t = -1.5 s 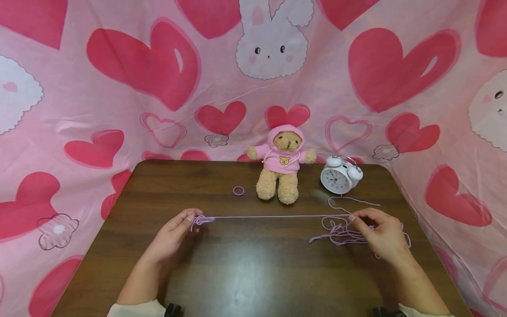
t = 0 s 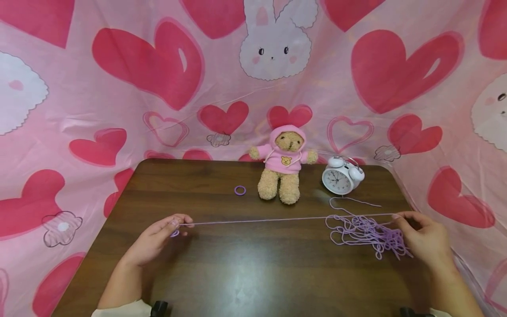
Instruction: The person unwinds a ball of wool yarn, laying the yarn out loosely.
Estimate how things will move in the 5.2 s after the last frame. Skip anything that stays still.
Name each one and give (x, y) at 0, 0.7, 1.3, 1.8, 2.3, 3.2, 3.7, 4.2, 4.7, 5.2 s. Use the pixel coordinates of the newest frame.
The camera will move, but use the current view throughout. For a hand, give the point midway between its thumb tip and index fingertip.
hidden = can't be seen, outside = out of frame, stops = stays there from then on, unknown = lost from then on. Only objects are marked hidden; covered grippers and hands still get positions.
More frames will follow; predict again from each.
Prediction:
light purple yarn: (360, 232) (362, 231) (362, 232) (362, 232) (360, 233) (377, 235) (362, 233) stops
left hand: (182, 225) (168, 227) (161, 224) (165, 224) (172, 223) (185, 218) (200, 218) (214, 220) stops
right hand: (401, 218) (411, 221) (418, 227) (405, 234) (397, 230) (323, 212) (272, 221) (230, 232) (230, 233) (258, 227)

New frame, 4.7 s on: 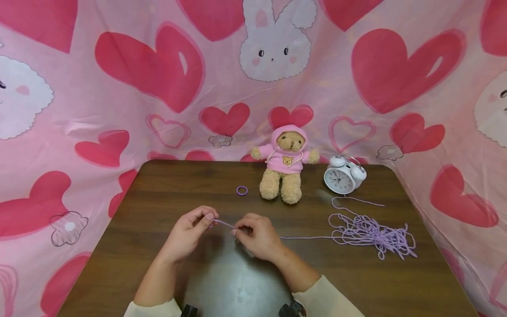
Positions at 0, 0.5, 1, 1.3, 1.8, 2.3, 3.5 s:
light purple yarn: (364, 232) (364, 233) (364, 233) (367, 234) (345, 234) (356, 231) hidden
left hand: (214, 219) (214, 223) (229, 226) (246, 227) (278, 223) (307, 222) unknown
right hand: (232, 233) (259, 227) (287, 224) (306, 221) (339, 221) (373, 222) unknown

